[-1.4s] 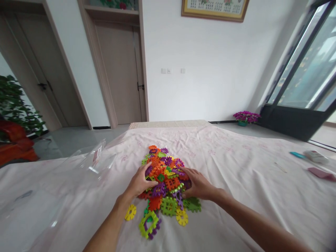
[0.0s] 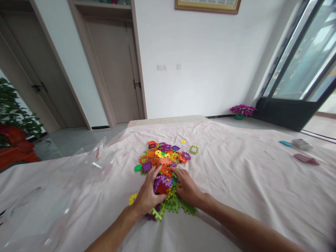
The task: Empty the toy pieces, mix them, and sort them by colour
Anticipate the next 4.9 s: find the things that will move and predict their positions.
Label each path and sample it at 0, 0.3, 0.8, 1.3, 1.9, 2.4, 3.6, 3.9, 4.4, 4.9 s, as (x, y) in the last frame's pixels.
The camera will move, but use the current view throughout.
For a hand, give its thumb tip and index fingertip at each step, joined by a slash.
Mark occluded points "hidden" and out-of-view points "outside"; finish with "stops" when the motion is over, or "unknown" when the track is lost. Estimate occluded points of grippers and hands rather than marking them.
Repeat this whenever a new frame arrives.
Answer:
left hand: (164, 193)/(161, 167) (166, 167)/(159, 151) (152, 159)/(149, 154) (145, 159)/(147, 157) (144, 158)/(146, 155) (158, 140)/(156, 140) (165, 170)/(168, 159) (151, 220)/(152, 176) (159, 176)/(163, 163) (192, 206)/(188, 186)
right hand: (179, 187)/(170, 168) (165, 168)/(162, 156) (185, 149)/(183, 145) (185, 142)/(183, 146) (172, 147)/(168, 153) (188, 152)/(182, 151) (184, 155)/(180, 158) (183, 157)/(179, 158) (187, 156)/(182, 157) (187, 157)/(183, 161)

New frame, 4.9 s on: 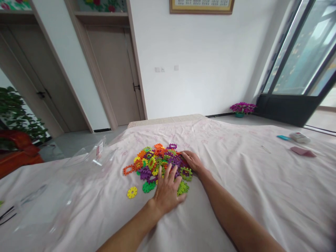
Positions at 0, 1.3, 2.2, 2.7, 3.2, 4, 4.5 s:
pile of colourful plastic toy pieces: (160, 167) (159, 167) (160, 169) (162, 169) (159, 172) (160, 176) (160, 176)
left hand: (187, 197)/(183, 179) (150, 162)/(143, 154) (147, 141)/(150, 143) (165, 141)/(163, 140) (163, 146)/(163, 151) (148, 144)/(154, 144) unknown
right hand: (183, 152)/(179, 156) (170, 158)/(170, 149) (180, 148)/(176, 148) (177, 150)/(175, 148) (174, 151)/(173, 149) (170, 148)/(163, 150) (177, 149)/(174, 149)

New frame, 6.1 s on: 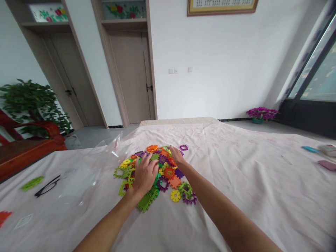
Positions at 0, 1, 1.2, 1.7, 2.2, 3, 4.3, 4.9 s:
pile of colourful plastic toy pieces: (158, 174) (146, 170) (146, 170) (146, 171) (146, 171) (145, 170) (147, 170) (147, 169)
left hand: (157, 166)/(159, 162) (156, 178)/(160, 171) (158, 178)/(160, 171) (158, 177)/(160, 172) (158, 176)/(160, 171) (157, 175)/(159, 171) (138, 163)/(135, 159) (149, 170)/(141, 156)
right hand: (171, 146)/(165, 150) (205, 171)/(203, 164) (206, 171)/(204, 164) (207, 171)/(204, 164) (207, 171)/(204, 165) (206, 171)/(204, 164) (197, 171)/(197, 161) (166, 171)/(160, 150)

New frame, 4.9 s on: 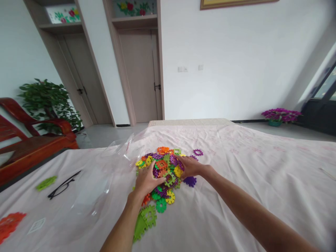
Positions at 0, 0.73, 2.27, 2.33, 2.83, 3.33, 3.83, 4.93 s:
pile of colourful plastic toy pieces: (161, 176) (169, 178) (166, 182) stops
left hand: (163, 179)/(154, 161) (158, 161)/(152, 154) (155, 166)/(155, 162) (155, 166)/(155, 162) (151, 163)/(152, 159) (146, 162)/(149, 157) (152, 165)/(154, 162) (149, 162)/(151, 157)
right hand: (182, 180)/(174, 156) (167, 166)/(164, 150) (166, 174)/(166, 170) (166, 174)/(167, 171) (173, 164)/(175, 163) unknown

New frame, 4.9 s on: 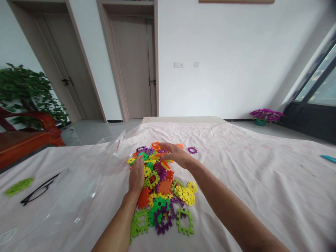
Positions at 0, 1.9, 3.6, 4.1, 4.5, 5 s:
pile of colourful plastic toy pieces: (159, 183) (160, 185) (161, 176) (160, 178) (162, 175) (162, 173)
left hand: (142, 161)/(144, 155) (156, 169)/(149, 161) (157, 160)/(155, 157) (153, 155)/(153, 148) (160, 204)/(156, 166) (156, 191)/(157, 166)
right hand: (163, 157)/(159, 146) (177, 215)/(173, 171) (178, 179)/(177, 163) (166, 159)/(161, 149) (190, 192)/(181, 161) (171, 189)/(166, 160)

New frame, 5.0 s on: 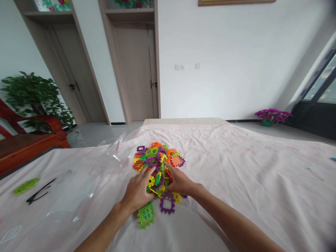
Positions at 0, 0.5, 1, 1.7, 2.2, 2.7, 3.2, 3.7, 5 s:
left hand: (153, 192)/(154, 167) (156, 169)/(155, 151) (152, 159)/(152, 150) (162, 143)/(159, 143) (168, 147)/(165, 145) (161, 148)/(158, 145) (157, 148)/(151, 150) (169, 145)/(163, 148) (166, 233)/(168, 186)
right hand: (167, 190)/(164, 162) (163, 169)/(160, 153) (176, 161)/(174, 149) (186, 158)/(183, 156) (185, 158)/(181, 158) (188, 156)/(184, 157) (187, 155)/(184, 157) (188, 155)/(184, 157) (184, 157)/(181, 163)

